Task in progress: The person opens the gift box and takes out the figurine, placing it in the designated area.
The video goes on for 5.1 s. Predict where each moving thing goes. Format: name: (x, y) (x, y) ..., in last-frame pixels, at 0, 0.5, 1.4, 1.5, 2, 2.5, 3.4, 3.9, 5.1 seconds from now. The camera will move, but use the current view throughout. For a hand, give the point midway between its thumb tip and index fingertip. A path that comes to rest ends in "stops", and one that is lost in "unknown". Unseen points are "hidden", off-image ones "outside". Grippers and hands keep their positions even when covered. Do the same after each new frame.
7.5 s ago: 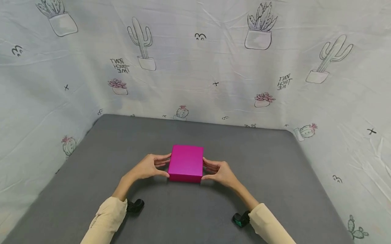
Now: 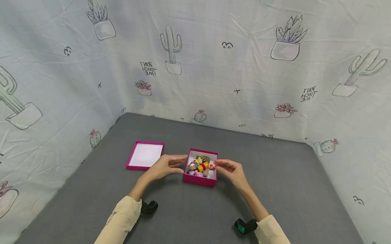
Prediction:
pink and green figurine: (192, 167) (192, 167) (192, 167) (192, 167) (192, 167) (192, 166) (193, 165) (193, 164) (212, 157)
right hand: (214, 166) (214, 167) (206, 165) (203, 165) (192, 164) (189, 164) (188, 167) (190, 165) (209, 158)

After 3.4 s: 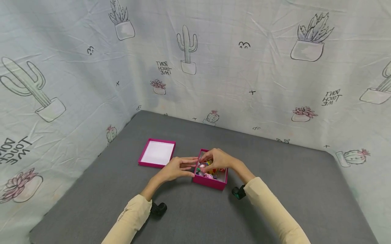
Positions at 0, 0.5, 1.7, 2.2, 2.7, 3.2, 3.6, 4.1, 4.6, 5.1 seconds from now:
pink and green figurine: (203, 166) (203, 165) (224, 160) (245, 162) (252, 166) (248, 171) (246, 169) (248, 168) stops
right hand: (198, 168) (200, 166) (219, 161) (241, 164) (249, 169) (245, 173) (243, 171) (243, 171) (247, 166) (241, 159)

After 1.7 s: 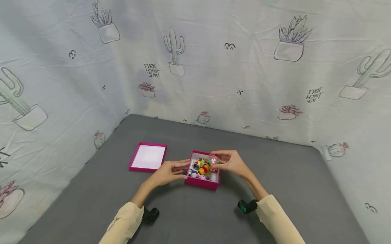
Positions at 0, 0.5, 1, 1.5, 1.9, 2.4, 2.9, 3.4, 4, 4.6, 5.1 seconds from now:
pink and green figurine: (214, 160) (235, 161) (241, 164) (238, 170) (237, 168) (238, 167) (240, 164) stops
right hand: (210, 161) (231, 163) (239, 167) (236, 171) (234, 170) (234, 169) (238, 165) (231, 158) (208, 168) (197, 175) (199, 169)

